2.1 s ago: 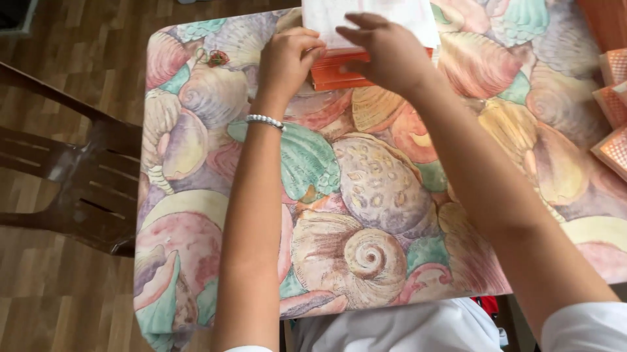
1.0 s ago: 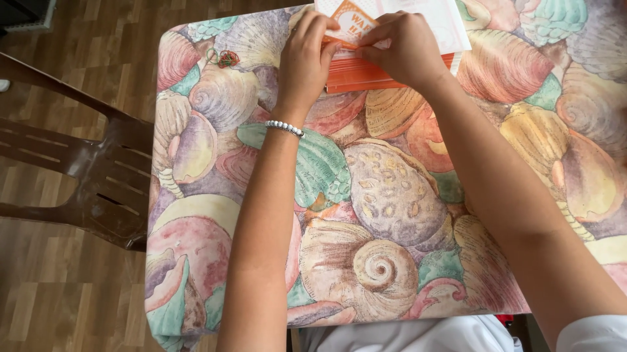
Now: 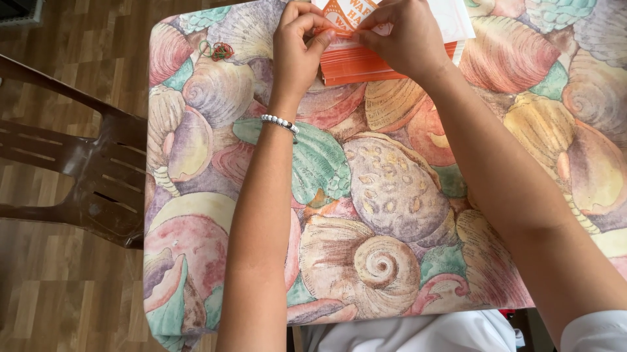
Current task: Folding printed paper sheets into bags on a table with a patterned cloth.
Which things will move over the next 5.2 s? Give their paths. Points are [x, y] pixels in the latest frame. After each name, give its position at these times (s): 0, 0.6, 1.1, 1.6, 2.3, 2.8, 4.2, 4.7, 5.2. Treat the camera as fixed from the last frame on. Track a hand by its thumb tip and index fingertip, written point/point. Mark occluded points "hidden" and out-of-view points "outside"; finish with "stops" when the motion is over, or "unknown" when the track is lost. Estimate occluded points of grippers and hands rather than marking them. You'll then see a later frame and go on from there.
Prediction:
orange and white printed paper sheets: [380, 8] [375, 9] [371, 14] outside [438, 74] [436, 94] [436, 88] [433, 109] [447, 208]
left hand: [334, 30]/[332, 28] [334, 39]/outside [330, 42]/[340, 32] [323, 35]/[325, 32] [362, 98]/[354, 63] [364, 99]/[361, 67] [360, 102]/[361, 81] [360, 105]/[360, 84] [377, 202]/[381, 194]
right hand: [357, 32]/[361, 33] [364, 24]/[377, 36] unknown

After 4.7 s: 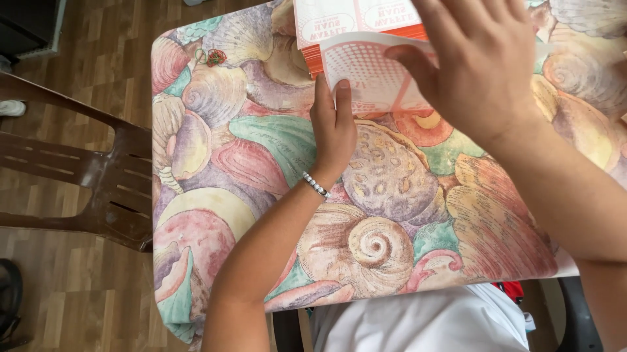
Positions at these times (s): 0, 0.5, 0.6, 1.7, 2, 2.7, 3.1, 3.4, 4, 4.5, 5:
orange and white printed paper sheets: [407, 76] [432, 174] [431, 188] [421, 179] [421, 175] [423, 178] [423, 178] [425, 182] stops
left hand: [342, 83]/[342, 65] [364, 174]/[369, 167] [344, 150]/[341, 132] [363, 138]/[363, 133] [360, 136]/[363, 136] [374, 136]/[355, 150] [366, 132]/[355, 151] [364, 143]/[357, 145] [368, 167]/[383, 137] [376, 166]/[389, 133] [380, 162]/[395, 135]
right hand: [383, 51]/outside [431, 104]/[428, 107] [407, 126]/[403, 128] [406, 130]/[394, 131] [419, 139]/[400, 133] [421, 144]/[389, 136] [416, 144]/[385, 137] [415, 144]/[379, 134] [414, 145]/[419, 147] [413, 143]/[422, 147] [441, 141]/[434, 137]

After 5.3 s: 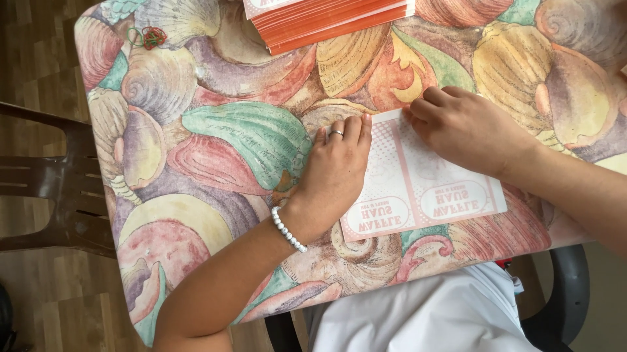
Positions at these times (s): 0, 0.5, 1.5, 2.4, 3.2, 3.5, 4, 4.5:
orange and white printed paper sheets: [405, 170] [404, 170] [408, 171] [404, 170] [401, 170] [406, 165] [439, 155] [414, 97]
left hand: [355, 148]/[365, 115] [360, 134]/[388, 112] [379, 135]/[411, 106] [382, 140]/[401, 105] [332, 144]/[354, 120] [442, 135]/[416, 97] [457, 118]/[428, 112] [347, 101]/[344, 95]
right hand: [424, 119]/[415, 114] [428, 117]/[406, 107] [449, 109]/[432, 101] [443, 124]/[415, 115] [456, 110]/[435, 106] [466, 103]/[454, 104] [610, 16]/[570, 18] [585, 53]/outside

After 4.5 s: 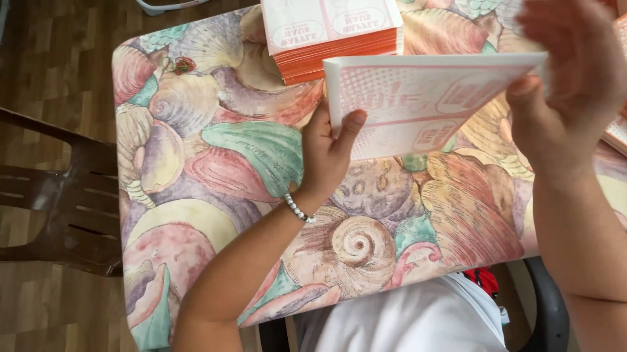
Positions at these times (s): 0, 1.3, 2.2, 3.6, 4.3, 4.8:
orange and white printed paper sheets: [411, 115] [372, 184] [370, 183] [373, 184] [373, 184] [377, 187]
left hand: [360, 116]/[356, 114] [322, 173]/[308, 143] [321, 174]/[307, 141] [322, 172]/[311, 143] [322, 169]/[317, 118] [323, 172]/[328, 128]
right hand: [524, 81]/outside [316, 133]/[311, 129] [319, 137]/[319, 132] [328, 143]/[340, 148] [328, 137]/[329, 147] [420, 125]/[388, 126]

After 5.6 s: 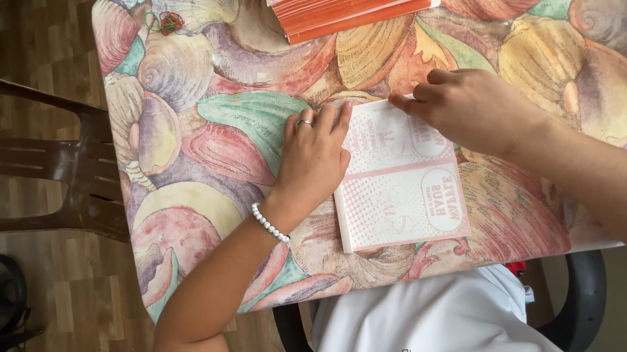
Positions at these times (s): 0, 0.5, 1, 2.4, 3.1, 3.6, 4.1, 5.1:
orange and white printed paper sheets: [400, 169] [401, 169] [402, 169] [395, 169] [394, 171] [395, 170] [398, 144] [417, 124]
left hand: [341, 147]/[349, 103] [334, 141]/[356, 106] [340, 135]/[366, 104] [322, 133]/[337, 113] [330, 122]/[322, 118] [329, 121]/[324, 116] [324, 90]/[318, 94] [324, 86]/[342, 94]
right hand: [436, 101]/[394, 98] [432, 104]/[395, 99] [432, 104]/[390, 99] [440, 104]/[445, 110] [433, 107]/[431, 104] [433, 108]/[432, 101] [434, 129]/[430, 62] [467, 96]/[457, 93]

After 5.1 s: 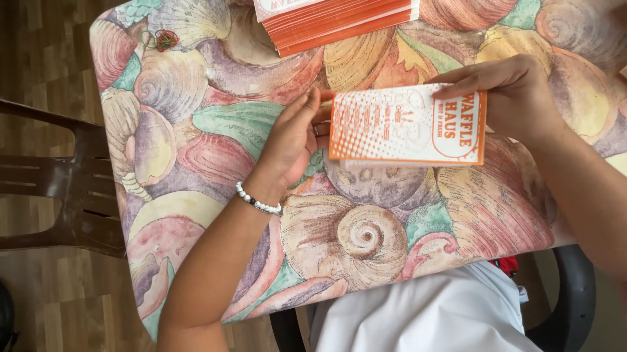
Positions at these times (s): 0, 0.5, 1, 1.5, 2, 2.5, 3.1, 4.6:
orange and white printed paper sheets: [407, 125] [384, 135] [419, 130] [417, 129] [414, 131] [383, 145] [389, 157] [416, 142]
left hand: [317, 92]/[335, 100] [341, 94]/[347, 79] [369, 123]/[363, 110] [367, 123]/[366, 105] [365, 125]/[366, 113] [350, 119]/[352, 109] [340, 126]/[333, 111] [360, 113]/[361, 106]
right hand: [452, 98]/[442, 95] [449, 139]/[431, 37] [425, 125]/[426, 97] [420, 126]/[426, 83] [415, 130]/[421, 93] [428, 145]/[450, 128] [440, 179]/[485, 60] [420, 63]/[420, 43]

